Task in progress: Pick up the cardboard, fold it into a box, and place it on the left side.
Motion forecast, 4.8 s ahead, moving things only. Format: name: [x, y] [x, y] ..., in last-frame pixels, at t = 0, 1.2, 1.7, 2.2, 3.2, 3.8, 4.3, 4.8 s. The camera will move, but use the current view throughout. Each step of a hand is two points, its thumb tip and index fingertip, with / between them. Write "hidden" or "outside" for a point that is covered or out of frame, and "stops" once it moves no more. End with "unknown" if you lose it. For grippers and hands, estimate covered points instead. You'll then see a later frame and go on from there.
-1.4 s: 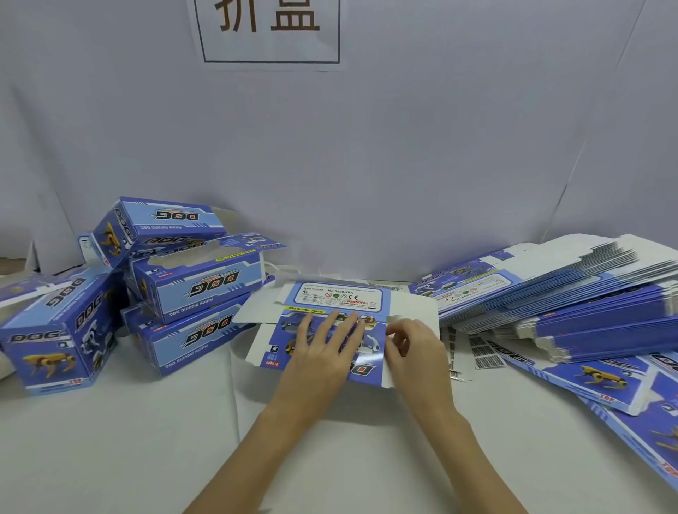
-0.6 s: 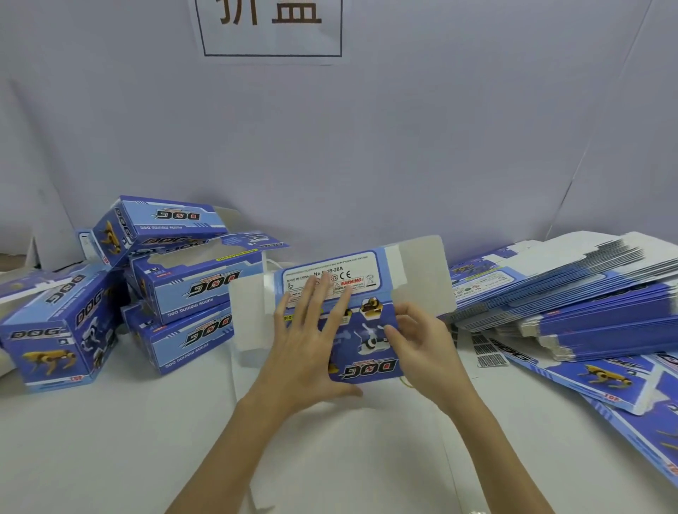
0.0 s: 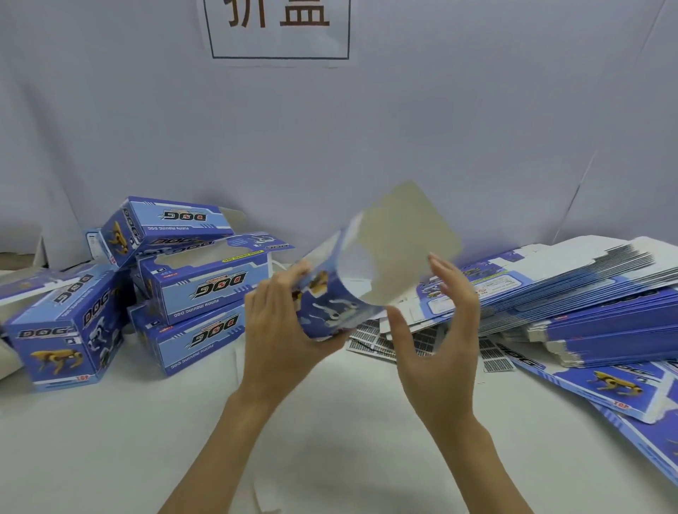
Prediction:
blue toy-dog cardboard box: [350, 273] [354, 330] [353, 344] [351, 356] [359, 361] [360, 350] [354, 319] [368, 330]
left hand: [352, 329]/[303, 269] [357, 320]/[334, 294] [343, 304]/[331, 281] [334, 303]/[320, 270] [348, 313]/[333, 269] [318, 286]/[312, 261] [345, 294]/[351, 283] [324, 309]/[323, 283]
right hand: [392, 307]/[425, 266] [362, 334]/[377, 299] [371, 318]/[382, 302] [380, 314]/[403, 275] [394, 309]/[397, 286] [413, 300]/[378, 298] [371, 308]/[370, 288] [401, 319]/[406, 283]

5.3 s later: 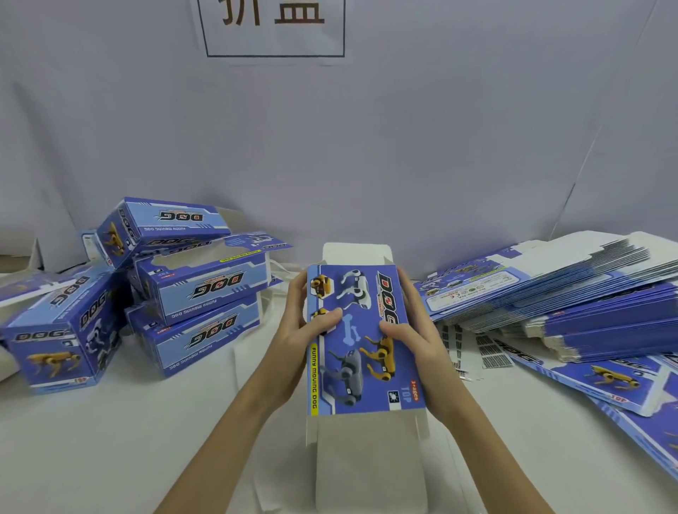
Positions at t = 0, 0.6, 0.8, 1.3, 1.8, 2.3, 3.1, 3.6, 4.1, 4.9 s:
blue toy-dog cardboard box: [362, 350] [359, 370] [350, 373] [348, 379] [349, 389] [350, 396] [356, 311] [340, 322] [316, 326] [314, 331]
left hand: [342, 306]/[324, 267] [336, 297]/[335, 290] [327, 299]/[326, 298] [326, 300]/[329, 291] [324, 298]/[331, 307] [338, 306]/[327, 313] [396, 365]/[350, 275] [372, 380]/[343, 277] [379, 363]/[337, 267] [386, 367]/[346, 274]
right hand: [380, 322]/[392, 273] [391, 311]/[391, 301] [380, 311]/[385, 301] [378, 315]/[381, 300] [373, 313]/[368, 307] [376, 312]/[362, 312] [403, 305]/[407, 285] [415, 299]/[398, 275] [378, 318]/[376, 276] [380, 318]/[377, 280]

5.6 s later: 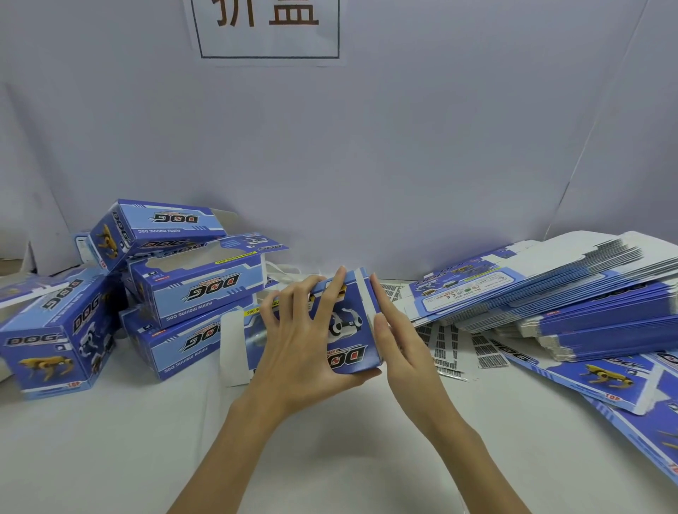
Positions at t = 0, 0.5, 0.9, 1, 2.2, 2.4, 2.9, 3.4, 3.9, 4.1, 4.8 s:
blue toy-dog cardboard box: [309, 329] [311, 334] [314, 330] [312, 331] [310, 319] [316, 329] [319, 326] [345, 298] [376, 315] [351, 322] [364, 351]
left hand: [379, 360]/[339, 272] [384, 366]/[346, 275] [385, 362]/[344, 275] [383, 365]/[344, 276] [363, 345]/[316, 262] [380, 368]/[350, 275] [381, 362]/[341, 269] [295, 272]/[297, 269] [352, 329]/[327, 264] [333, 304]/[306, 258] [351, 319]/[339, 279]
right hand: [377, 316]/[374, 279] [379, 319]/[377, 280] [376, 319]/[371, 280] [375, 317]/[371, 277] [347, 339]/[362, 286] [352, 326]/[380, 273] [355, 329]/[391, 275] [362, 357]/[357, 306] [399, 310]/[425, 262] [385, 317]/[406, 268] [381, 317]/[395, 300]

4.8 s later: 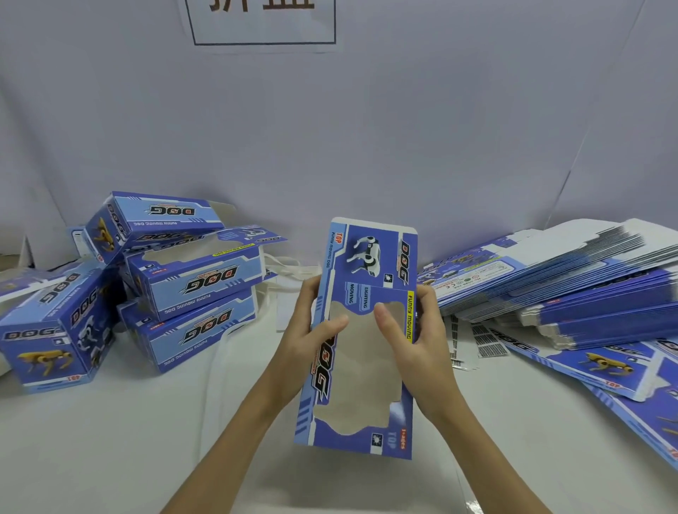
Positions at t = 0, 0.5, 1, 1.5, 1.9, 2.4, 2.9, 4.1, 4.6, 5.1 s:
blue toy-dog cardboard box: [362, 341] [345, 316] [341, 313] [351, 355] [352, 356] [349, 360] [349, 361] [342, 315] [328, 306] [340, 288]
left hand: [349, 310]/[337, 269] [322, 284]/[311, 265] [309, 277]/[311, 261] [333, 295]/[322, 283] [337, 294]/[324, 278] [318, 287]/[323, 280] [319, 285]/[324, 281] [373, 359]/[347, 267] [293, 275]/[327, 281] [321, 284]/[301, 259]
right hand: [380, 306]/[394, 290] [369, 306]/[400, 261] [379, 307]/[351, 306] [385, 297]/[395, 290] [394, 291]/[386, 279] [382, 298]/[376, 286] [389, 299]/[376, 283] [446, 273]/[412, 278] [356, 315]/[352, 288] [376, 309]/[386, 274]

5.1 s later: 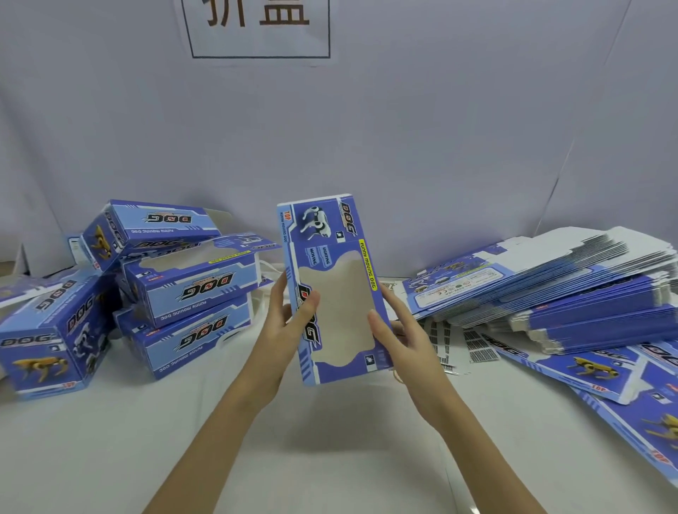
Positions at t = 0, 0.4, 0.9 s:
blue toy-dog cardboard box: [334, 295] [343, 278] [310, 200]
left hand: [315, 291]/[295, 266] [315, 295]/[301, 272] [259, 296]/[302, 318]
right hand: [369, 315]/[378, 281] [368, 320]/[382, 292] [311, 227]/[327, 230]

